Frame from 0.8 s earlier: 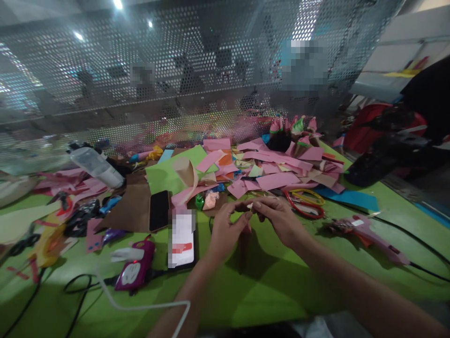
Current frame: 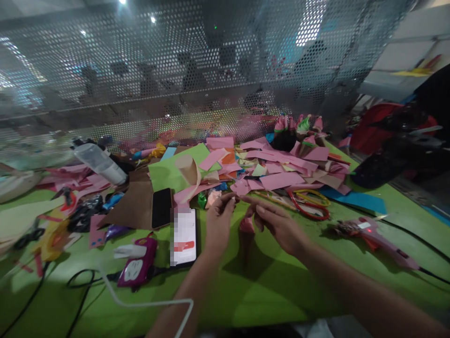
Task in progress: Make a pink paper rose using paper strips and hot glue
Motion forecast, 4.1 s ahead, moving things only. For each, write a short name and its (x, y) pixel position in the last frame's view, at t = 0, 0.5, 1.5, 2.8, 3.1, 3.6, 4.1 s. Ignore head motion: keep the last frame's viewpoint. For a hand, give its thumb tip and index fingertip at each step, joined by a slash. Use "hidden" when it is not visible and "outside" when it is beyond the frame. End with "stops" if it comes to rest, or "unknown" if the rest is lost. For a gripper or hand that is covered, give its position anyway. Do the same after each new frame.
left hand: (235, 200)/(236, 196) (240, 202)/(241, 198) (241, 204)/(241, 201) (240, 206)/(242, 207) (238, 204)/(239, 207) (245, 204)/(241, 201) (242, 203)/(241, 201)
right hand: (254, 209)/(242, 199) (258, 204)/(247, 199) (254, 210)/(242, 204) (254, 210)/(243, 205) (260, 204)/(249, 199) (265, 196)/(262, 202) (265, 195)/(263, 202)

